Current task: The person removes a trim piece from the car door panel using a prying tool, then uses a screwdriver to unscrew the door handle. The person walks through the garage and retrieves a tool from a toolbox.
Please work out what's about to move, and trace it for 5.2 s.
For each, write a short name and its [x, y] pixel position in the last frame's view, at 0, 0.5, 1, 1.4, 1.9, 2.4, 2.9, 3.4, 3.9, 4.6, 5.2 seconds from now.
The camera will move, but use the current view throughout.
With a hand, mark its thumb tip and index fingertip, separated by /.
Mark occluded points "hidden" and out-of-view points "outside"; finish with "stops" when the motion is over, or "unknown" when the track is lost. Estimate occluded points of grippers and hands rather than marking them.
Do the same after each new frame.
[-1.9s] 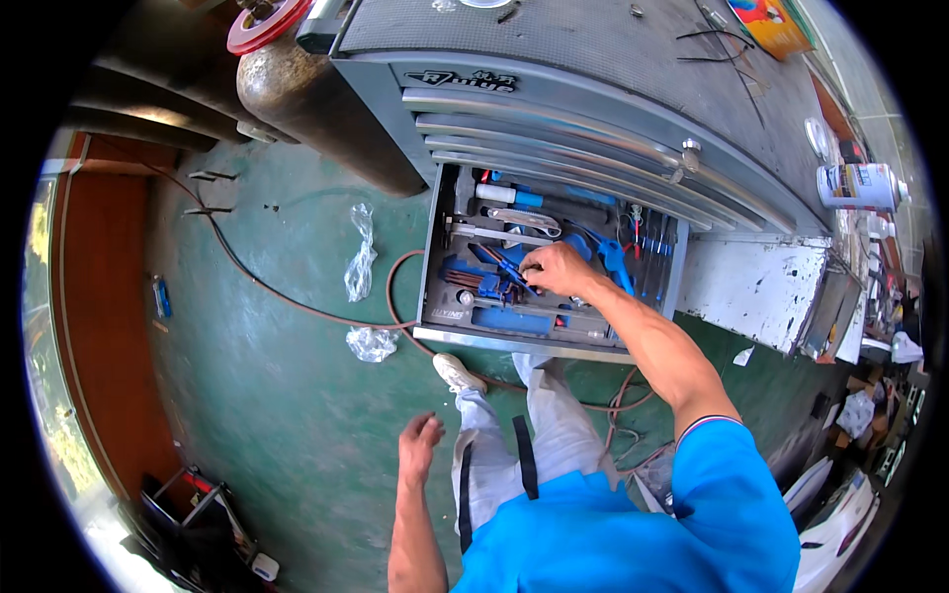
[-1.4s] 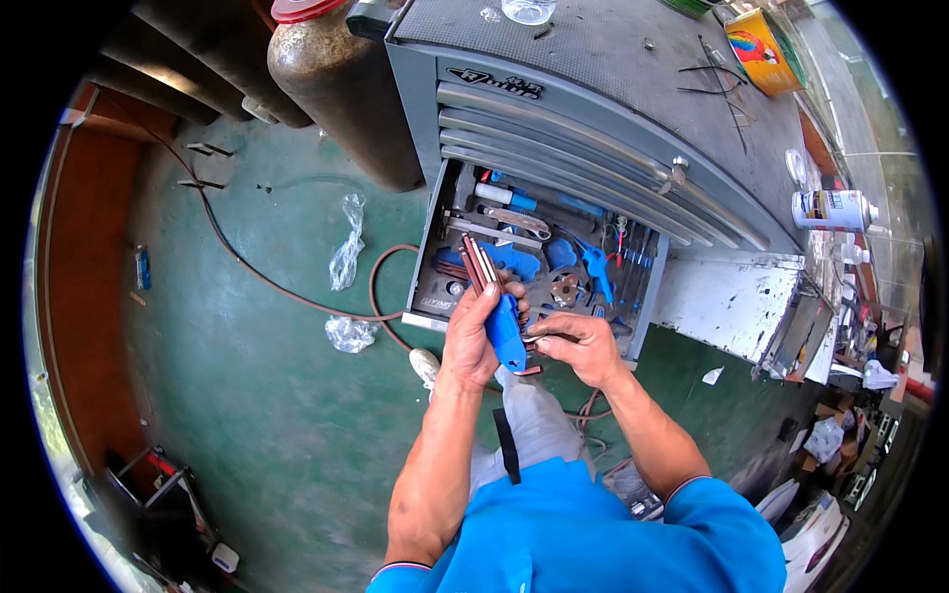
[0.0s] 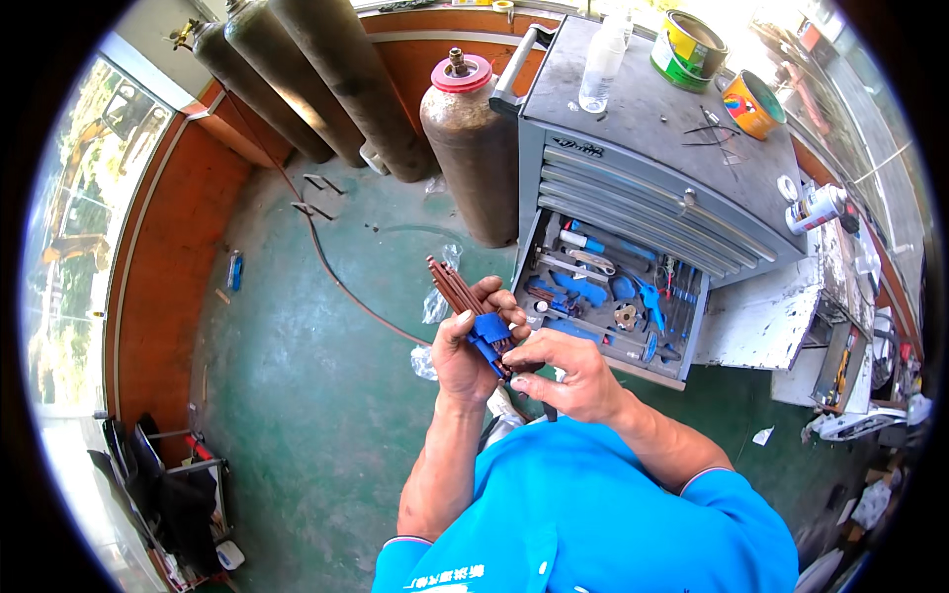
hex key set in blue holder: [480, 326] [484, 326] [489, 333] [490, 332] [475, 335] [492, 336] [498, 329] [496, 320] [500, 320] [581, 285] hidden
long brown hex key: hidden hidden hidden hidden hidden hidden hidden hidden [634, 360] [668, 381] [717, 452]
left hand: [466, 316]/[495, 280] [480, 300]/[493, 291] [489, 308]/[497, 297] [482, 316]/[497, 291] [462, 314]/[480, 285] [480, 301]/[496, 293] [491, 291]/[491, 287] [484, 289]/[494, 276] [488, 289]/[491, 297] [565, 305]/[567, 307] [735, 446]/[732, 447]
right hand: [521, 381]/[512, 362] [524, 372]/[517, 357] [530, 363]/[527, 354] [533, 378]/[538, 358] [544, 354]/[546, 340] [534, 379]/[532, 369] [545, 379]/[546, 365] [536, 377]/[538, 359] [638, 380]/[639, 376] [671, 406]/[671, 404] [702, 466]/[696, 458]

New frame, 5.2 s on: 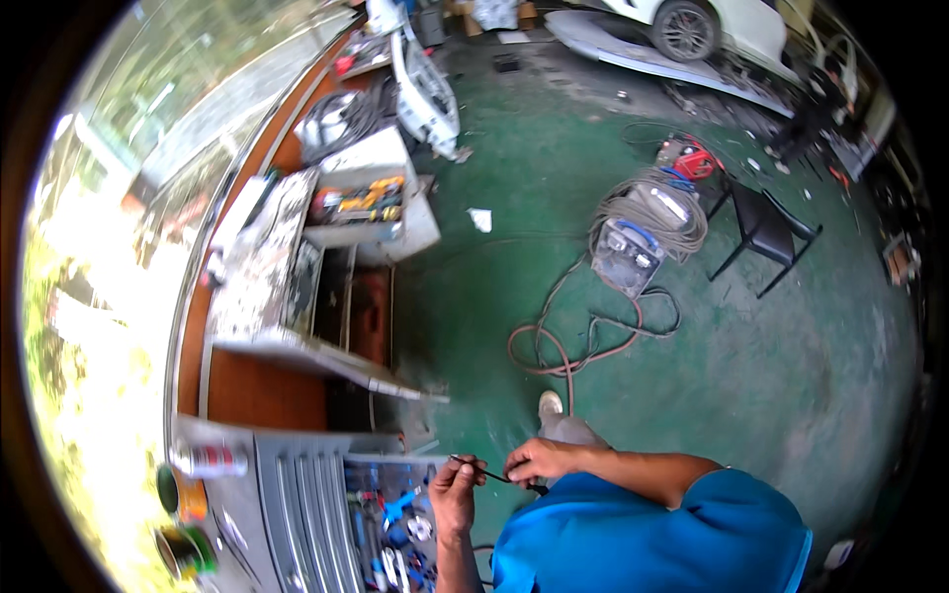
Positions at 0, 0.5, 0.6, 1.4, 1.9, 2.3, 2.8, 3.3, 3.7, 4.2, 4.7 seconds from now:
long brown hex key: [486, 473] [501, 246] [491, 216] [481, 78] [478, 46] [500, 30] [514, 46] [489, 29] [496, 32] [502, 51] [488, 48]
small silver metal tool: hidden hidden hidden hidden hidden [470, 30] [437, 59] hidden hidden hidden hidden
small black plastic car part: hidden hidden hidden hidden [452, 73] [452, 73] [452, 73] [452, 73] [452, 73] [453, 73] [469, 36]
left hand: [468, 468]/[473, 460] [474, 227]/[475, 239] [468, 197]/[469, 209] [487, 70]/[487, 72] [466, 47]/[467, 47] [469, 27]/[468, 31] [434, 58]/[434, 59] [431, 39]/[432, 41] [442, 39]/[442, 41] [452, 71]/[450, 72] [467, 35]/[469, 36]
right hand: [510, 477]/[505, 478] [511, 253]/[511, 267] [498, 223]/[496, 237] [504, 82]/[501, 90] [482, 43]/[484, 49] [502, 28]/[501, 31] [515, 46]/[517, 46] [490, 27]/[492, 28] [496, 31]/[496, 32] [503, 49]/[502, 48] [488, 45]/[486, 46]

